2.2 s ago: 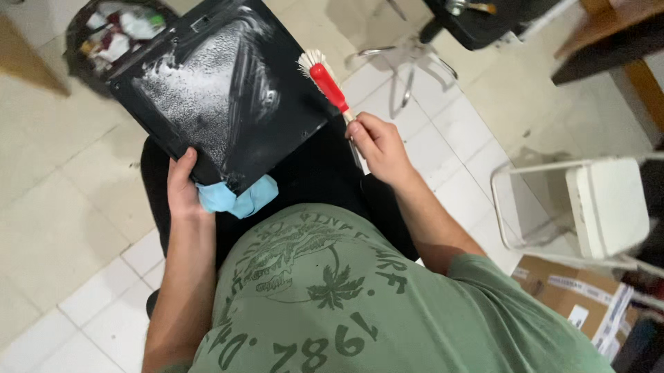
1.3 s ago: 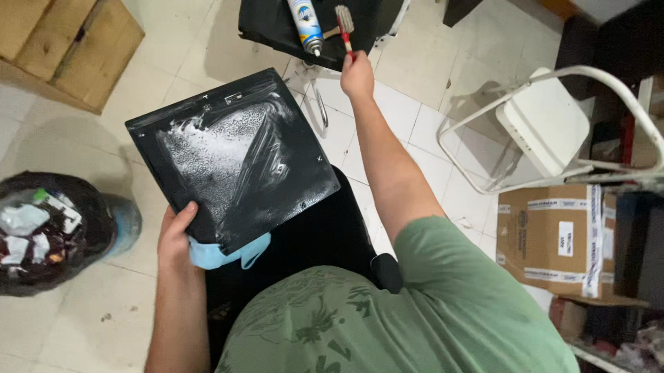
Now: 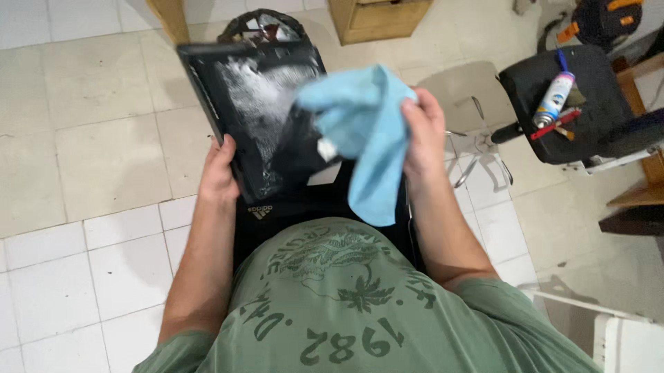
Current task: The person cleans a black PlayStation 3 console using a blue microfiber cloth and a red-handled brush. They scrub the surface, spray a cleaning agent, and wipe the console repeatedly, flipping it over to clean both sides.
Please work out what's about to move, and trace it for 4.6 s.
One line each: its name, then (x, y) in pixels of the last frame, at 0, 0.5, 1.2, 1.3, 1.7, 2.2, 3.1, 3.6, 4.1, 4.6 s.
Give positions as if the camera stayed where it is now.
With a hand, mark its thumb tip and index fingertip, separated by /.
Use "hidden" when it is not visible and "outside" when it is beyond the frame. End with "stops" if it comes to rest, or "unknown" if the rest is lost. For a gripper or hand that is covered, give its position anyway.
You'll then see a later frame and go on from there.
black plastic console cover: (265, 116) (298, 162) (313, 161) (313, 159) (290, 153) (300, 167) (308, 173) (308, 159) (309, 162) (313, 165)
blue microfiber cloth: (365, 130) (310, 147) (349, 150) (336, 146) (295, 106) (308, 105) (291, 71) (342, 124) (337, 127) (323, 102)
left hand: (234, 137)/(239, 128) (258, 156)/(261, 146) (267, 150)/(271, 142) (268, 149)/(273, 140) (266, 156)/(271, 132) (283, 160)/(287, 132) (296, 132)/(297, 113) (292, 139)/(293, 124) (296, 134)/(296, 130) (291, 131)/(304, 115)
right hand: (400, 109)/(401, 101) (279, 154)/(281, 123) (334, 152)/(347, 128) (304, 150)/(313, 126) (301, 97)/(293, 67) (302, 101)/(313, 101) (296, 96)/(296, 87) (340, 101)/(341, 92) (320, 117)/(326, 111) (300, 122)/(314, 107)

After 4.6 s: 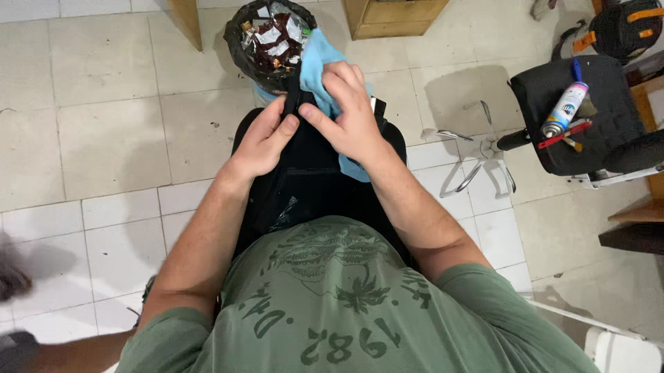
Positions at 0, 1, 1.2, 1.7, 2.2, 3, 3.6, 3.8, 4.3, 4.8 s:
black plastic console cover: (313, 157) (303, 113) (292, 124) (296, 114) (297, 121) (297, 138) (291, 162) (290, 168) (286, 171) (279, 174)
blue microfiber cloth: (328, 93) (299, 151) (319, 132) (287, 144) (275, 153) (313, 153) (341, 152) (335, 158) (363, 135) (327, 155)
left hand: (293, 122)/(307, 106) (293, 61)/(301, 57) (276, 70)/(284, 71) (277, 65)/(281, 62) (277, 70)/(285, 70) (275, 86)/(282, 85) (236, 129)/(246, 106) (207, 108)/(215, 102) (283, 104)/(263, 115) (265, 108)/(248, 125)
right hand: (303, 113)/(318, 98) (285, 214)/(272, 187) (301, 172)/(304, 159) (269, 204)/(266, 186) (261, 197)/(257, 194) unknown

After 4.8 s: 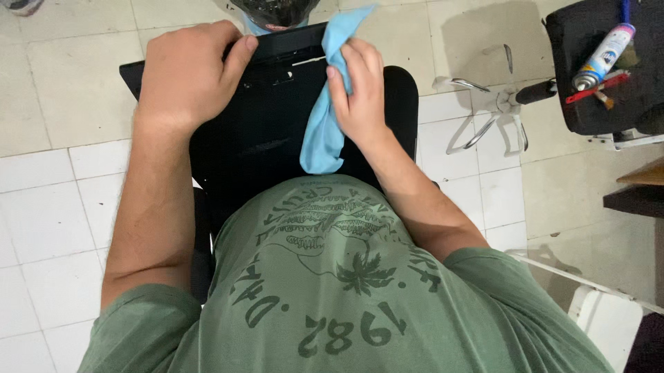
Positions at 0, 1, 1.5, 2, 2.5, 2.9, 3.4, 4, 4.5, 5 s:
black plastic console cover: (272, 124) (221, 106) (280, 40) (297, 72) (292, 73) (299, 73) (327, 99) (332, 96) (314, 101) (273, 37)
blue microfiber cloth: (328, 104) (316, 147) (364, 66) (331, 29) (277, 83) (266, 65) (334, 76) (303, 90) (294, 87) (341, 55)
left hand: (252, 41)/(234, 63) (164, 33)/(158, 52) outside (212, 77)/(229, 107) (212, 63)/(229, 76) (226, 74)/(247, 85) (262, 77)/(278, 100) (274, 82)/(286, 97) (252, 86)/(266, 96) (257, 64)/(266, 70)
right hand: (335, 70)/(339, 47) (322, 106)/(328, 115) outside (318, 14)/(315, 1) (265, 110)/(248, 86) (254, 109)/(244, 82) (312, 107)/(311, 76) (293, 114)/(281, 92) (277, 110)/(271, 89) (352, 39)/(351, 29)

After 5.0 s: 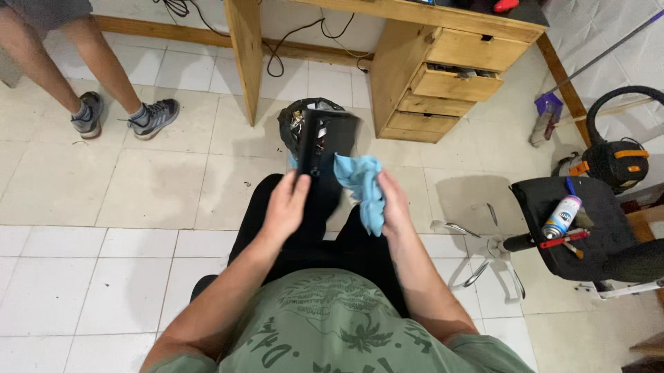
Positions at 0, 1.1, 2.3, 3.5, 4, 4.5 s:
black plastic console cover: (322, 168) (344, 144) (330, 175) (329, 165) (336, 192) (345, 196)
blue microfiber cloth: (362, 186) (384, 244) (383, 160) (398, 163) (386, 196) (396, 199)
left hand: (308, 181)/(310, 187) (252, 152)/(245, 138) (300, 201)/(297, 185) (303, 200)/(299, 182) (308, 192)/(307, 182) (321, 219)/(307, 216)
right hand: (372, 177)/(371, 173) (396, 206)/(402, 176) (359, 182)/(367, 164) (397, 157)/(415, 135) (376, 166)/(394, 161) (389, 178)/(406, 178)

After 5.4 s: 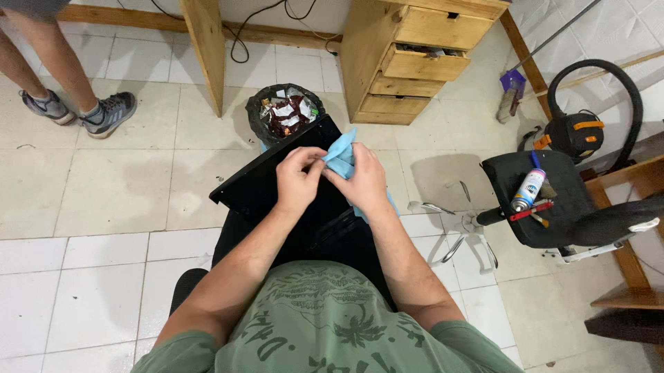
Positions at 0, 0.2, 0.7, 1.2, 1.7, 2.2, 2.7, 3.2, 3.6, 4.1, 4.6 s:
black plastic console cover: (296, 197) (295, 199) (300, 190) (305, 194) (308, 193) (299, 186) (302, 179) (307, 182) (306, 175) stops
blue microfiber cloth: (344, 161) (346, 165) (344, 171) (350, 169) (351, 163) (365, 170) (307, 194) (311, 191) (306, 205) (315, 203) (313, 197)
left hand: (321, 165)/(326, 156) (326, 165)/(318, 154) (299, 126)/(298, 143) (310, 137)/(304, 162) (310, 135)/(304, 161) (290, 127)/(276, 153) (293, 127)/(286, 153) (299, 128)/(293, 150) (291, 129)/(294, 145) (280, 129)/(287, 148) (291, 127)/(293, 150)
right hand: (326, 178)/(348, 157) (326, 179)/(351, 155) (347, 152)/(349, 159) (342, 138)/(352, 145) (356, 137)/(353, 140) (380, 151)/(390, 137) (284, 187)/(300, 158) (267, 193)/(279, 165) (264, 219)/(255, 192) (321, 185)/(318, 175) (289, 209)/(295, 176)

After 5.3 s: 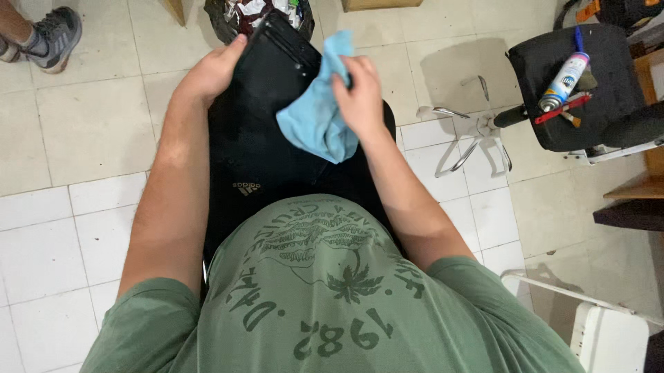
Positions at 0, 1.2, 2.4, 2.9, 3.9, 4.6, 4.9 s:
black plastic console cover: (282, 104) (283, 105) (280, 116) (281, 121) (291, 121) (283, 124) (285, 123)
blue microfiber cloth: (320, 112) (316, 119) (323, 108) (313, 98) (325, 102) (323, 109) (324, 110)
left hand: (244, 38)/(255, 58) (252, 42)/(267, 56) (255, 42)/(270, 54) (266, 43)/(276, 63) (270, 44)/(282, 71) (268, 47)/(279, 65) (271, 47)/(279, 65)
right hand: (337, 79)/(337, 62) (332, 83)/(329, 71) (325, 59)/(344, 75) (310, 72)/(297, 31) (298, 38)/(313, 45) (305, 37)/(313, 49) (308, 38)/(317, 52)

